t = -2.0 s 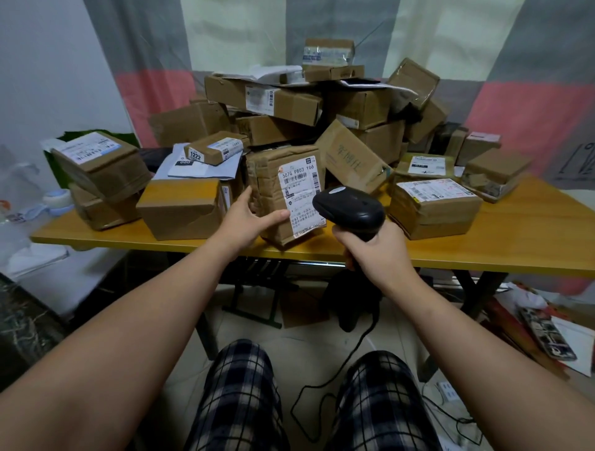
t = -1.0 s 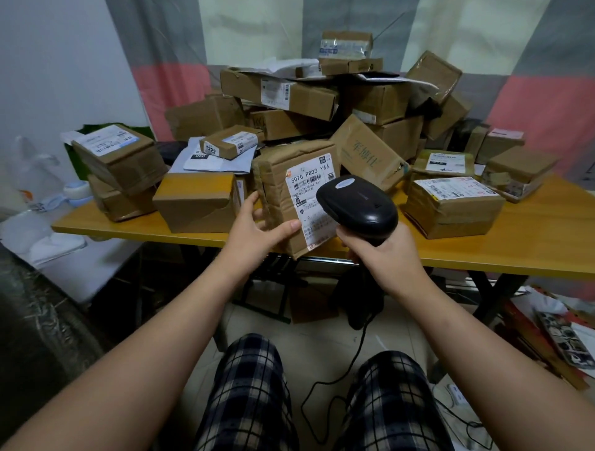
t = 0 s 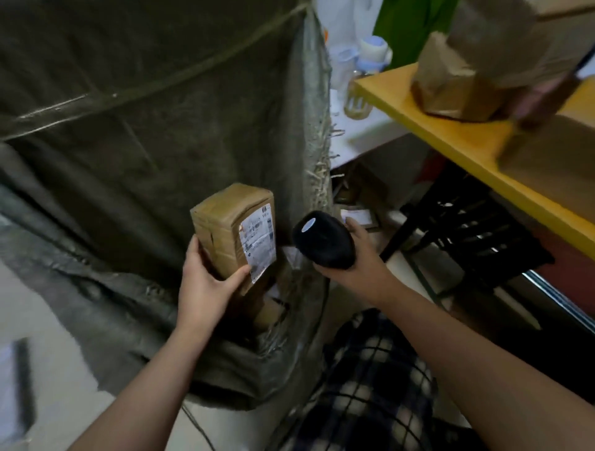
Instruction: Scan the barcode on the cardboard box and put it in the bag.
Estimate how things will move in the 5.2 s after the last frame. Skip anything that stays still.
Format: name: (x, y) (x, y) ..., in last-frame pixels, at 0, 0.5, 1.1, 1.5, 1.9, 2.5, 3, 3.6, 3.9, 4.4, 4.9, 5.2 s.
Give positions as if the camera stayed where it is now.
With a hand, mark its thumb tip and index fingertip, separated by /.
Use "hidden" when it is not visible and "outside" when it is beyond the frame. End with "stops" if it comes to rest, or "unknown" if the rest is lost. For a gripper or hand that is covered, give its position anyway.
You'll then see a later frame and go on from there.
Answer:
black handheld barcode scanner: (324, 239) (292, 261) (321, 252) (494, 236) outside outside outside hidden outside hidden outside outside
worn cardboard box with long white label: (236, 236) (227, 291) hidden hidden hidden hidden hidden hidden hidden hidden hidden hidden
cardboard box with blue-and-white label: (521, 37) (521, 37) (521, 37) (521, 37) (521, 37) (516, 22) outside outside outside outside outside outside
left hand: (252, 268)/(205, 231) (236, 302)/(199, 277) (262, 266)/(246, 240) (405, 213)/(397, 180) outside outside outside outside outside outside outside outside
right hand: (313, 270)/(319, 219) (296, 274)/(298, 248) (318, 274)/(327, 259) (461, 262)/(474, 251) outside outside outside unknown

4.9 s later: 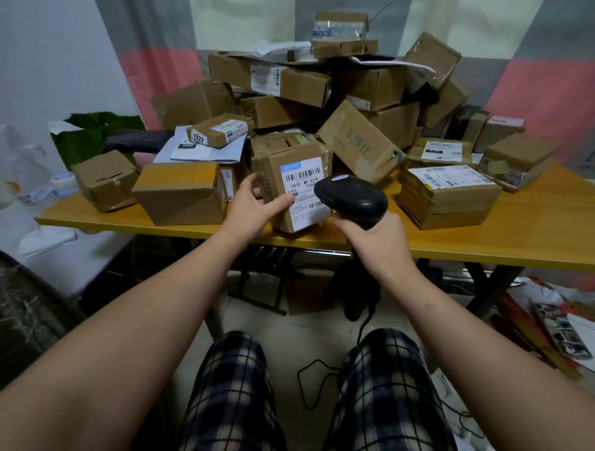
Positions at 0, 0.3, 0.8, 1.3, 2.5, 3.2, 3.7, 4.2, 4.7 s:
black handheld barcode scanner: (352, 198) (348, 195) (351, 200) (308, 206) (67, 376) (104, 307) (242, 207) (261, 120) (278, 92)
cardboard box with blue-and-white label: (294, 186) (294, 186) (293, 185) (247, 194) outside hidden hidden hidden hidden
small flat cardboard box with barcode label: (220, 130) (220, 130) (220, 130) (220, 130) (220, 130) (220, 130) (220, 130) (226, 127) (234, 116)
left hand: (292, 198)/(260, 172) (293, 194)/(260, 170) (293, 195)/(261, 171) (247, 212)/(205, 187) outside (43, 347)/(29, 328) (180, 223)/(171, 199) (227, 131)/(194, 112) (222, 143)/(201, 83)
right hand: (332, 215)/(338, 200) (330, 211)/(336, 200) (332, 216)/(338, 215) (285, 231)/(291, 215) (65, 395)/(75, 368) (106, 330)/(117, 320) (233, 232)/(236, 222) (248, 139)/(252, 130) (260, 108)/(267, 100)

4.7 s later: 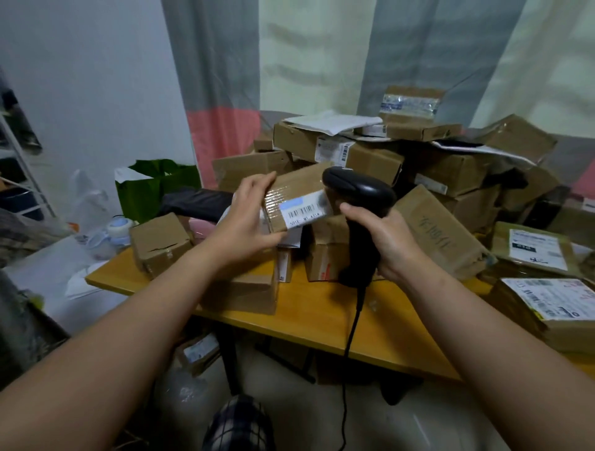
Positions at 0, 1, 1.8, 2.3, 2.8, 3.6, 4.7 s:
black handheld barcode scanner: (360, 191) (366, 254) (374, 260) (374, 266) (159, 396) (97, 429) (286, 327)
small flat cardboard box with barcode label: (299, 197) (300, 200) (300, 196) (296, 199) (122, 322) outside hidden
left hand: (286, 232)/(273, 170) (271, 216)/(273, 222) (267, 214)/(263, 209) (266, 220)/(261, 219) (42, 408)/(29, 403) outside (219, 330)/(198, 300)
right hand: (338, 207)/(344, 196) (346, 273)/(362, 280) (352, 278)/(363, 290) (351, 285)/(362, 292) (139, 444)/(144, 408) (98, 449)/(113, 428) (268, 351)/(274, 346)

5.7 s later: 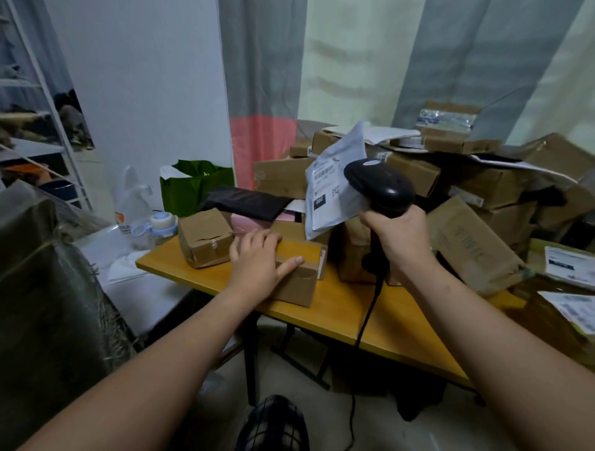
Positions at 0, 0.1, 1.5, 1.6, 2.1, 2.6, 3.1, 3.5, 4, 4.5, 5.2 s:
black handheld barcode scanner: (380, 185) (412, 191) (462, 301) (463, 302) (459, 307) (230, 357) (128, 424) (150, 413) (250, 339) (351, 268) (410, 315)
white plastic mailer with 060 label: (337, 182) (356, 183) (374, 252) (374, 251) (383, 250) (160, 322) outside hidden hidden hidden hidden
cardboard box with yellow tape: (293, 270) (293, 270) (293, 270) (293, 270) (293, 270) (293, 270) (293, 270) (293, 270) (293, 270) (285, 266) (336, 296)
left hand: (300, 252)/(280, 232) (303, 253)/(283, 235) (354, 279)/(348, 274) (354, 280)/(348, 273) (356, 282)/(352, 272) (130, 390)/(103, 396) outside outside (180, 372)/(178, 356) (263, 244)/(242, 229) (298, 302)/(301, 290)
right hand: (359, 214)/(364, 201) (381, 217)/(390, 194) (435, 323)/(434, 338) (436, 323)/(435, 344) (429, 326)/(430, 349) (215, 392)/(220, 371) (122, 444)/(139, 418) (146, 433)/(164, 413) (241, 365)/(246, 361) (329, 283)/(333, 274) (388, 322)/(391, 310)

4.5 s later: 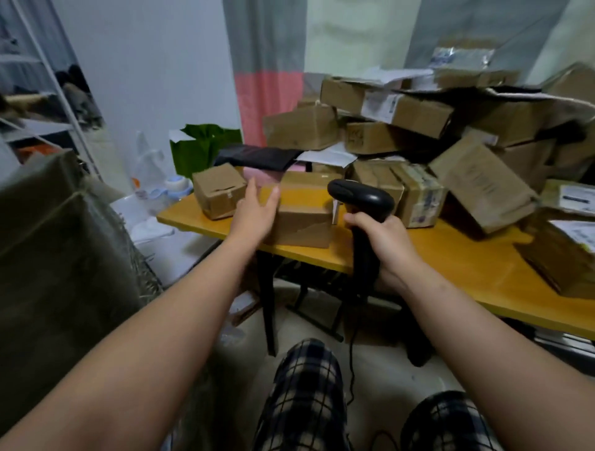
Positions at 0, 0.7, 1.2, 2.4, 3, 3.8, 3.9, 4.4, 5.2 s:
black handheld barcode scanner: (363, 199) (420, 238) (442, 232) (431, 220) (354, 243) (161, 353) (166, 356) (193, 340) (276, 187)
cardboard box with yellow tape: (297, 215) (351, 239) (364, 228) (352, 214) (305, 225) (115, 393) (133, 404) (145, 431) hidden
left hand: (277, 186)/(255, 175) (313, 234)/(315, 222) (347, 231)/(313, 195) (346, 233)/(333, 219) (298, 262)/(278, 236) (112, 410)/(76, 416) (128, 419)/(93, 426) (138, 405)/(117, 392) (242, 200)/(225, 183)
right hand: (342, 214)/(346, 207) (399, 244)/(402, 237) (414, 243)/(414, 235) (408, 237)/(410, 250) (335, 266)/(342, 270) (158, 370)/(167, 346) (161, 376)/(172, 355) (193, 361)/(195, 337) (261, 202)/(269, 192)

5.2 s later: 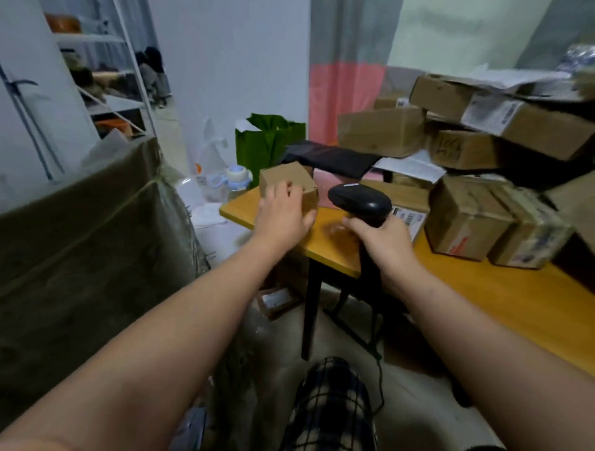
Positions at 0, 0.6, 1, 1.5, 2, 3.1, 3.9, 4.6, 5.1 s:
black handheld barcode scanner: (361, 202) (366, 212) (360, 212) (450, 253) outside (526, 303) (529, 313) (521, 313) (261, 333)
small creased cube-shaped cardboard box: (288, 186) (288, 191) (312, 224) (365, 234) (436, 240) (430, 264) (434, 245) (431, 239) (188, 323)
left hand: (314, 208)/(297, 187) (303, 200)/(290, 192) (298, 218)/(289, 216) (344, 253)/(321, 225) (429, 281)/(434, 218) (435, 248)/(403, 250) (443, 285)/(428, 217) (449, 284)/(423, 217) (200, 365)/(139, 326)
right hand: (341, 217)/(350, 205) (348, 222)/(356, 212) (341, 222)/(345, 217) (420, 263)/(423, 250) (572, 280)/(568, 266) (496, 311)/(502, 299) (500, 330)/(501, 329) (492, 333)/(491, 331) (250, 363)/(263, 339)

